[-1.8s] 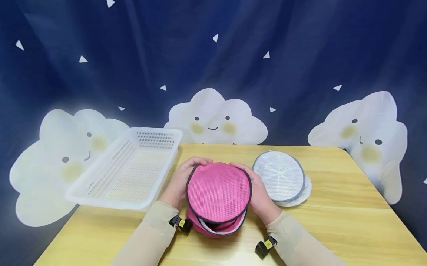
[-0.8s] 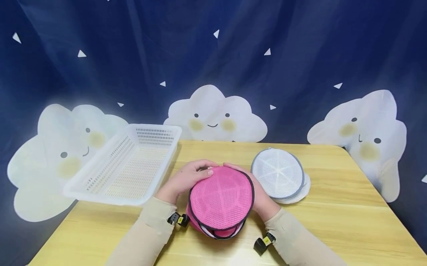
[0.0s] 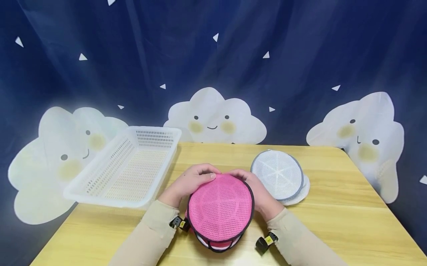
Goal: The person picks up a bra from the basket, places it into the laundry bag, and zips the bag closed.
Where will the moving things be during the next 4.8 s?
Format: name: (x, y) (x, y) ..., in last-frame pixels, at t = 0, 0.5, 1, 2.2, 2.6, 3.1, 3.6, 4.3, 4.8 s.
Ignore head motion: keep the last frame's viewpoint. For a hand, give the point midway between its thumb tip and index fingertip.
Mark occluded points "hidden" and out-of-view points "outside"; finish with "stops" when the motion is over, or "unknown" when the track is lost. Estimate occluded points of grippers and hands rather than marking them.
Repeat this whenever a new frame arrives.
pink mesh laundry bag: (220, 211) (218, 208) (215, 193) (222, 182) (224, 192) (221, 203) (216, 189) (223, 196) (215, 196)
left hand: (217, 175) (215, 173) (203, 161) (200, 154) (210, 167) (216, 173) (204, 162) (213, 172) (209, 168)
right hand: (225, 179) (229, 182) (237, 172) (248, 162) (245, 162) (238, 169) (241, 167) (243, 164) (237, 171)

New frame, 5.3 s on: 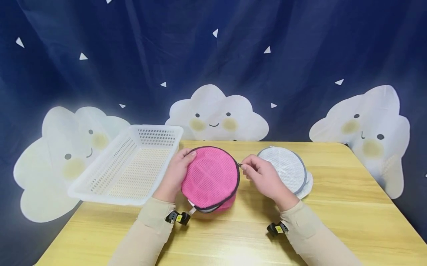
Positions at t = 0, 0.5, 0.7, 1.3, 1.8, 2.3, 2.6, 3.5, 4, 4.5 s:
pink mesh laundry bag: (210, 180) (209, 174) (210, 174) (220, 188) (223, 200) (222, 205) (220, 204) (216, 201) stops
left hand: (196, 154) (191, 151) (192, 152) (209, 159) (217, 171) (221, 172) (219, 171) (213, 170) (217, 173) (216, 174)
right hand: (240, 168) (240, 169) (240, 168) (243, 164) (238, 168) (235, 172) stops

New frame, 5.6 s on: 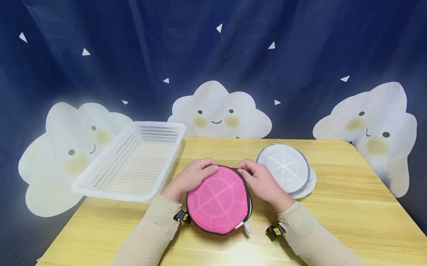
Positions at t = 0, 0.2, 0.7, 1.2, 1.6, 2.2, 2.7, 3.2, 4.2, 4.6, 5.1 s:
pink mesh laundry bag: (219, 200) (219, 200) (219, 201) (220, 201) (219, 197) (212, 176) (218, 187) (217, 179) (221, 172) (222, 176) (221, 177)
left hand: (217, 170) (217, 170) (218, 170) (218, 171) (215, 167) (196, 151) (210, 162) (202, 151) (202, 150) (205, 152) (205, 153)
right hand: (236, 171) (236, 171) (236, 171) (236, 172) (238, 171) (242, 167) (241, 167) (243, 166) (249, 160) (246, 166) (243, 167)

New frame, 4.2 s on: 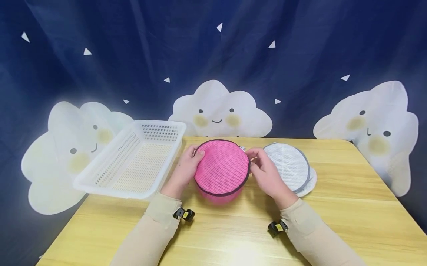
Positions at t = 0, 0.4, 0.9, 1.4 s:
right hand: (249, 159) (246, 165) (243, 166) unknown

